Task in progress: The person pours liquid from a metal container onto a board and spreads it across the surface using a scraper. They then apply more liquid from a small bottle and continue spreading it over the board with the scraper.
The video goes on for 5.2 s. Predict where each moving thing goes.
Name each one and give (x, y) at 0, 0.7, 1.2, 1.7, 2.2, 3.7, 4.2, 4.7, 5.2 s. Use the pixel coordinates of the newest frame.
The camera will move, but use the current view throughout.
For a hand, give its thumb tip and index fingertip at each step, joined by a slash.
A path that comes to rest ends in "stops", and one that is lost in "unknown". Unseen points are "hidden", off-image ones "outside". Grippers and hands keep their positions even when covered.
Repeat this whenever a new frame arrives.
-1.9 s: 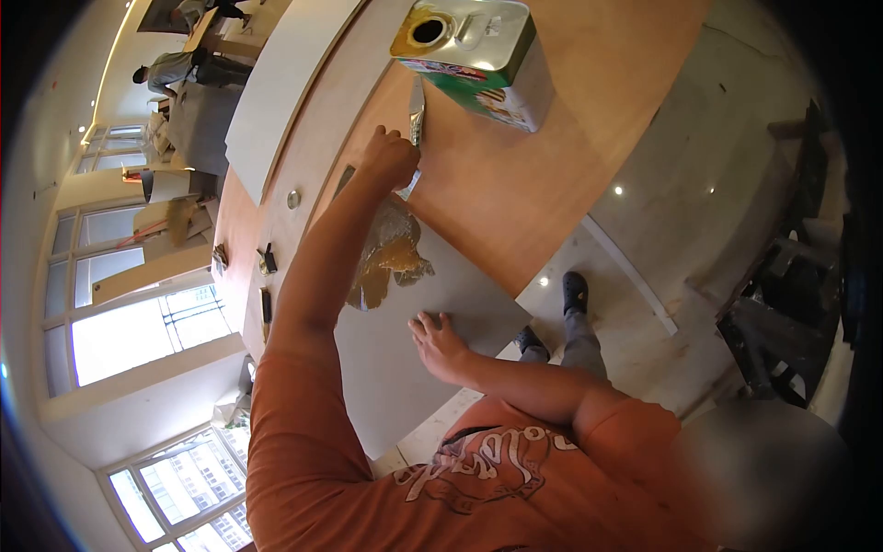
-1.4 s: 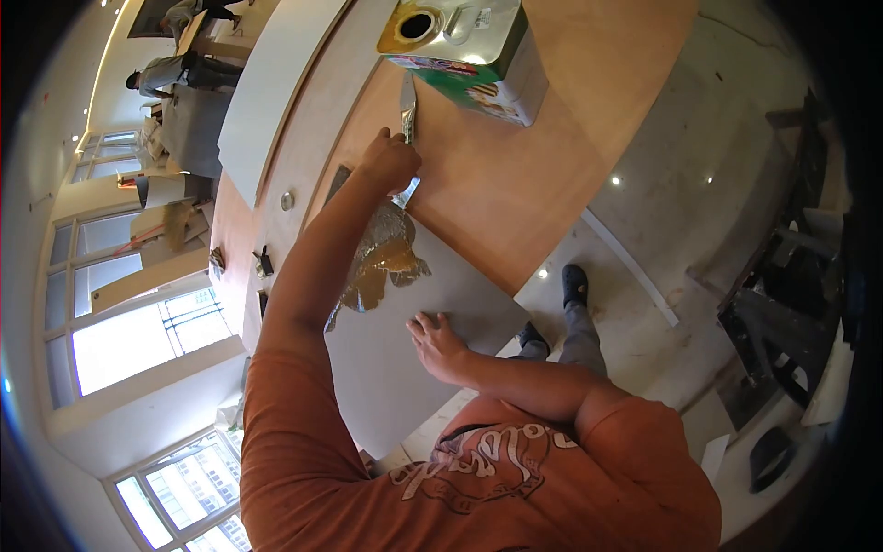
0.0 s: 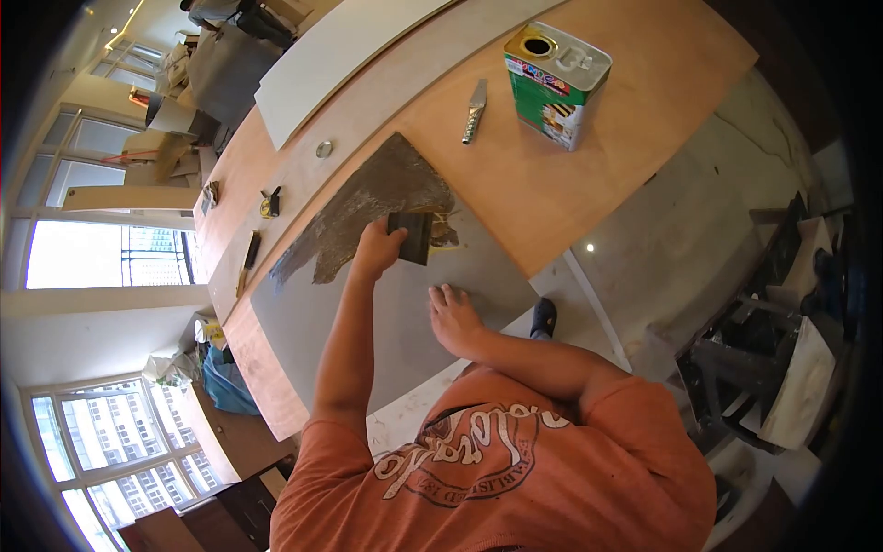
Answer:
flat metal scraper: (410, 236) (448, 211) (437, 188) (458, 208) (436, 224) (389, 240) (311, 307) (311, 299) (422, 235)
left hand: (404, 229)/(404, 230) (442, 220)/(436, 215) (435, 199)/(431, 194) (447, 217)/(452, 210) (420, 218)/(431, 209) (371, 236)/(384, 234) (316, 325)/(318, 311) (309, 308)/(311, 304) (420, 249)/(421, 248)

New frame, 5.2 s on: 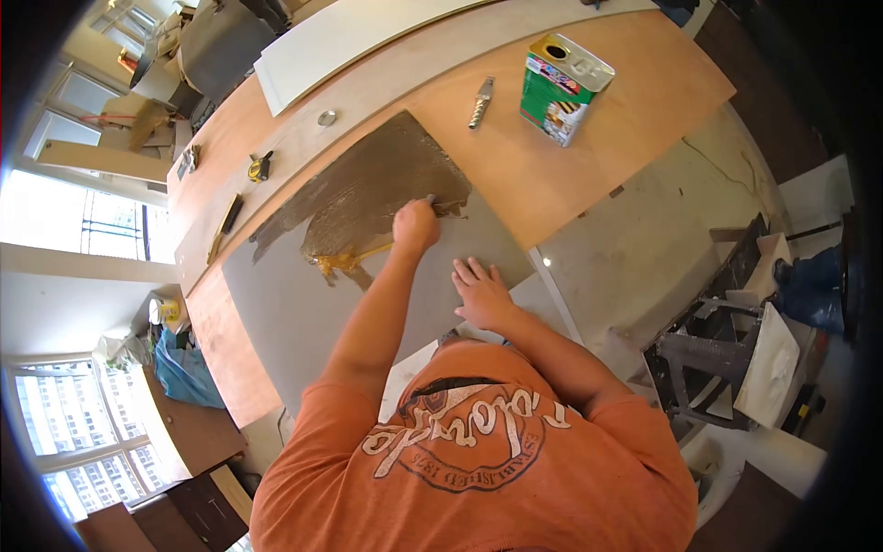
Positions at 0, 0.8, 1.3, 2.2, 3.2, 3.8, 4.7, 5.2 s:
flat metal scraper: (429, 201) (441, 208) (472, 185) (484, 214) (500, 222) (498, 225) (339, 266) (406, 272)
left hand: (426, 214)/(425, 214) (445, 216)/(438, 213) (470, 188)/(464, 188) (477, 226)/(478, 223) (490, 225)/(490, 219) (490, 223)/(494, 222) (333, 273)/(340, 268) (419, 288)/(418, 274)
right hand: (460, 311)/(459, 275) (487, 274)/(497, 245) (482, 301)/(474, 283) (482, 302)/(475, 282) (482, 304)/(476, 284) (479, 307)/(472, 289) (479, 316)/(471, 284) (502, 309)/(487, 283)

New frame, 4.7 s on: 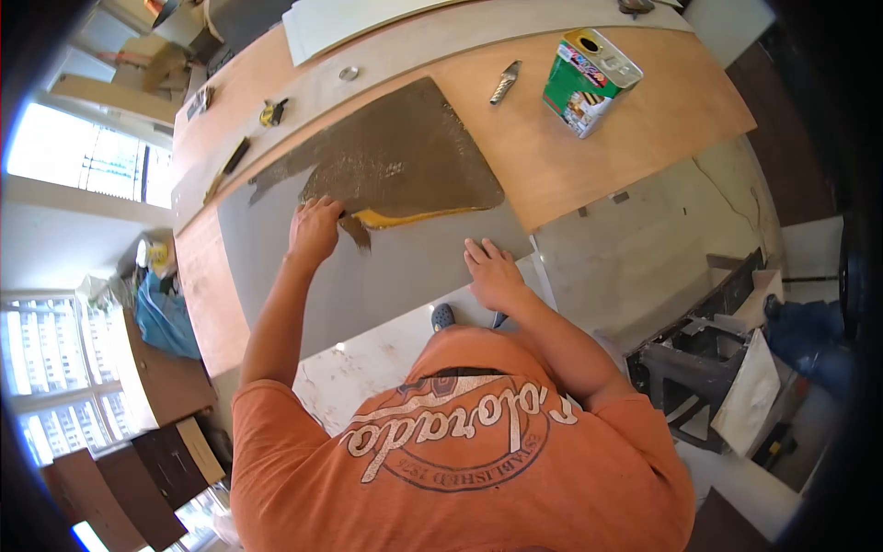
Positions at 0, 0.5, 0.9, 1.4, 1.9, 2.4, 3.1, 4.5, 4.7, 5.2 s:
flat metal scraper: (339, 214) (407, 229) (484, 198) (500, 209) (472, 210) (487, 214) (453, 209) (449, 205) (504, 208) (528, 220)
narrow putty knife with shiny metal handle: (505, 83) (505, 83) (505, 83) (505, 83) (505, 83) (505, 83) (505, 83) (394, 152) stops
left hand: (333, 219)/(341, 215) (418, 247)/(419, 234) (486, 216)/(482, 212) (491, 215)/(489, 206) (468, 229)/(466, 221) (481, 222)/(476, 210) (445, 229)/(448, 220) (449, 223)/(448, 218) (501, 228)/(502, 222) (521, 239)/(524, 229)
right hand: (474, 287)/(471, 253) (498, 283)/(487, 255) (553, 276)/(541, 256) (594, 271)/(588, 256) (591, 273)/(587, 266) (505, 321)/(494, 306) (503, 173)/(501, 170) (388, 156)/(391, 144) stops

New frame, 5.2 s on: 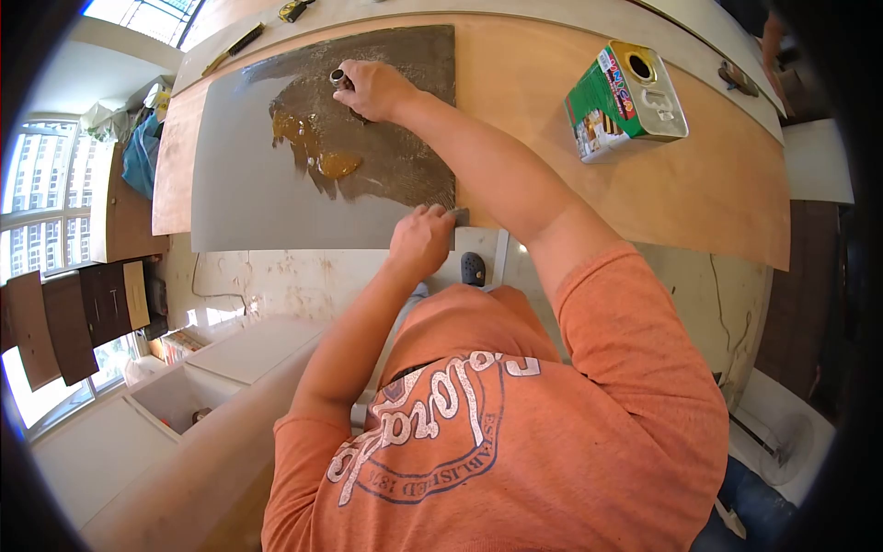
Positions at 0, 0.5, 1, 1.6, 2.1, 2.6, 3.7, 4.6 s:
flat metal scraper: (458, 217) (403, 214) (417, 208) (394, 215) (393, 209) (390, 207) (399, 211) (358, 211)
left hand: (438, 233)/(449, 224) (387, 235)/(394, 216) (403, 232)/(411, 219) (376, 242)/(387, 224) (379, 231)/(388, 214) (370, 224)/(384, 207) (377, 225)/(384, 217) (353, 237)/(358, 213)

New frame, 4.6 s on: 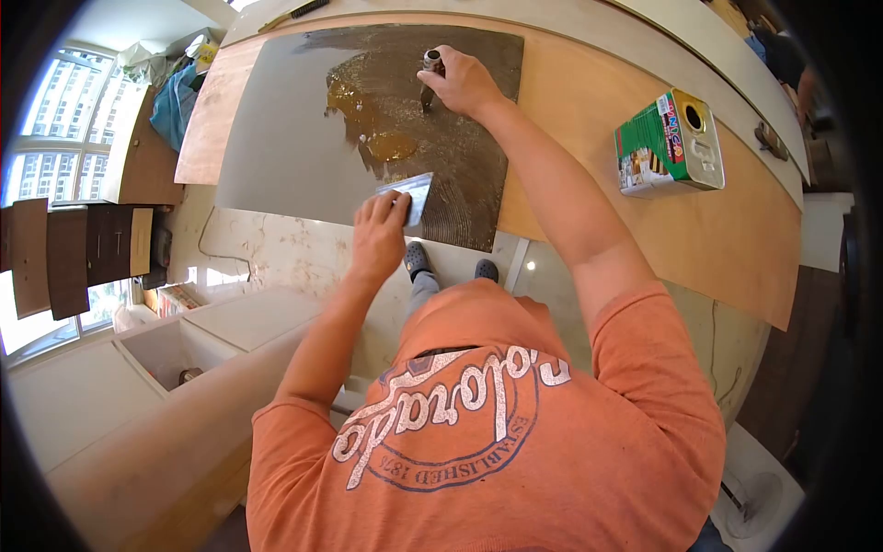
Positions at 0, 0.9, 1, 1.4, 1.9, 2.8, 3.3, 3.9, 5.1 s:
flat metal scraper: (411, 196) (495, 171) (497, 163) (467, 189) (456, 220) (479, 184) (491, 165) (396, 166) (328, 82)
narrow putty knife with shiny metal handle: (429, 80) (426, 83) (426, 81) (429, 81) (427, 82) (423, 77) (423, 77) (410, 80) (417, 76)
left hand: (400, 221)/(411, 197) (478, 180)/(489, 171) (482, 170)/(491, 164) (446, 198)/(461, 197) (441, 232)/(459, 229) (493, 145)/(504, 139) (475, 164)/(481, 159) (383, 195)/(392, 190) (310, 85)/(317, 86)
right hand: (422, 74)/(439, 70) (414, 78)/(428, 69) (416, 76)/(430, 68) (416, 77)/(431, 71) (415, 76)/(432, 68) (413, 76)/(427, 67) (413, 72)/(429, 62) (403, 75)/(416, 65) (414, 67)/(432, 63)

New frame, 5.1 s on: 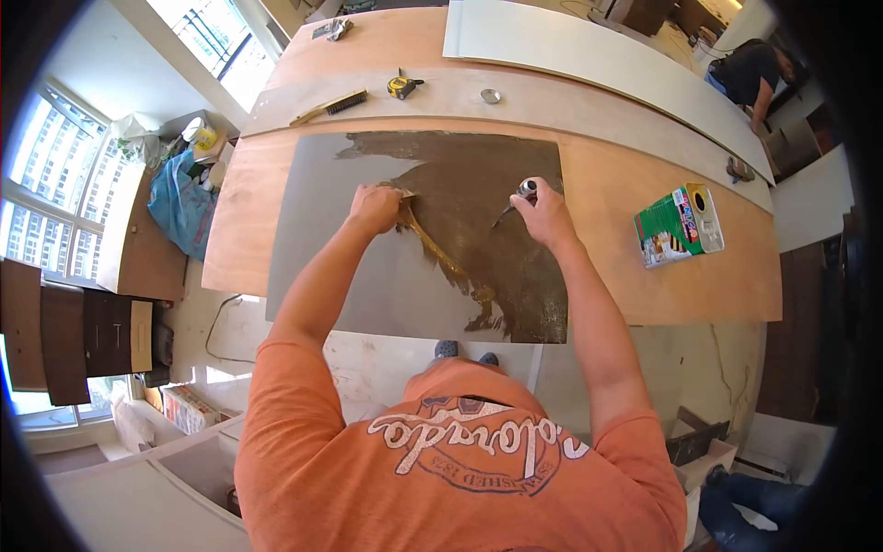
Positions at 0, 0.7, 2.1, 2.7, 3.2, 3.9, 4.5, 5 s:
flat metal scraper: (406, 197) (426, 170) (323, 136) (326, 135) (397, 180) (396, 218) (431, 256) (459, 257)
left hand: (389, 200)/(392, 200) (432, 152)/(431, 153) (315, 134)/(325, 141) (310, 140)/(319, 139) (376, 188)/(379, 189) (384, 211)/(400, 217) (410, 259)/(416, 258) (440, 267)/(443, 267)
right hand: (514, 195)/(524, 190) (528, 197)/(538, 200) (525, 194)/(535, 198) (529, 198)/(539, 203) (522, 193)/(535, 200) (528, 201)/(541, 209) (517, 193)/(531, 197) (508, 213)/(522, 210)

